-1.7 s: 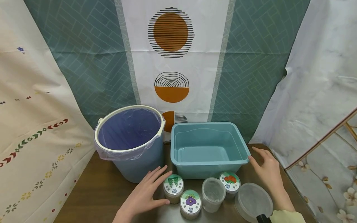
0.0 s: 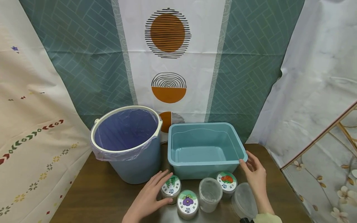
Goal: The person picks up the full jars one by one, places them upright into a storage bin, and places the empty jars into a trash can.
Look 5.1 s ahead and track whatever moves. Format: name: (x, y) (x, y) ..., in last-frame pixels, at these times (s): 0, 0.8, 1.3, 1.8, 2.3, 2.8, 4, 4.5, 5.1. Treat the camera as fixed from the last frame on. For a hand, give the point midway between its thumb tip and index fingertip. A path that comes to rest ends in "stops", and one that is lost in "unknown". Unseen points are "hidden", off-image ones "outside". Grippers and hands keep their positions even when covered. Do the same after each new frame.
toothpick jar with green vegetable lid: (171, 189) (171, 189) (173, 189) (173, 190) (170, 190) (173, 175) (182, 145) (187, 138) (187, 135)
left hand: (172, 187) (174, 187) (177, 189) (175, 192) (174, 192) (177, 176) (188, 144) (193, 136) (192, 133)

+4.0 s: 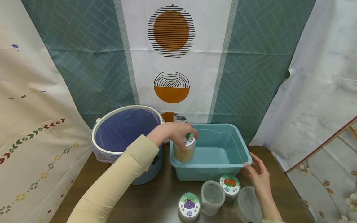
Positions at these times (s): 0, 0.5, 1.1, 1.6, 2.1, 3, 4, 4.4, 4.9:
toothpick jar with green vegetable lid: (185, 148) (190, 140) (190, 137) (188, 136) (186, 137) (184, 153) stops
left hand: (190, 146) (195, 137) (195, 134) (192, 133) (189, 134) (196, 132) (194, 158) (192, 176) (193, 191)

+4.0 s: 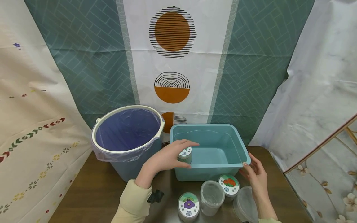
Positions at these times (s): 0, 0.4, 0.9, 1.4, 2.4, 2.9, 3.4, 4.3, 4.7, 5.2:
toothpick jar with purple eggplant lid: (189, 207) (189, 207) (189, 207) (189, 207) (191, 208) (190, 207) (186, 204) (189, 183) (194, 170) (198, 156)
left hand: (194, 157) (193, 175) (193, 190) (195, 203) (195, 211) (193, 210) (190, 206) (192, 187) (198, 173) (203, 158)

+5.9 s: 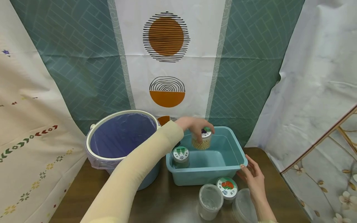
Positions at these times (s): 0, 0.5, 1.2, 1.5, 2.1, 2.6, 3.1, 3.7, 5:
toothpick jar with purple eggplant lid: (202, 138) (200, 135) (200, 137) (196, 155) stops
left hand: (207, 138) (205, 135) (204, 135) (203, 134) (203, 134) (201, 134) (191, 134) (163, 137) (101, 154)

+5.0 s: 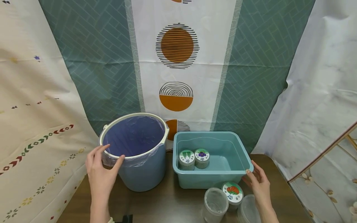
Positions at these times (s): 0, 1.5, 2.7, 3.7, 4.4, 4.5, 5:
right hand: (249, 165) (249, 165) (249, 165) (248, 205) (246, 210) stops

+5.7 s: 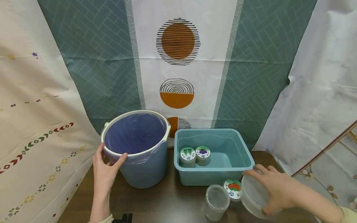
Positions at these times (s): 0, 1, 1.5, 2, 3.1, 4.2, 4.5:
wide empty clear plastic jar: (258, 195) (180, 135) (155, 119) (148, 118) (148, 147) hidden hidden
right hand: (251, 193) (170, 137) (145, 116) (137, 116) (138, 115) (158, 126) (167, 132)

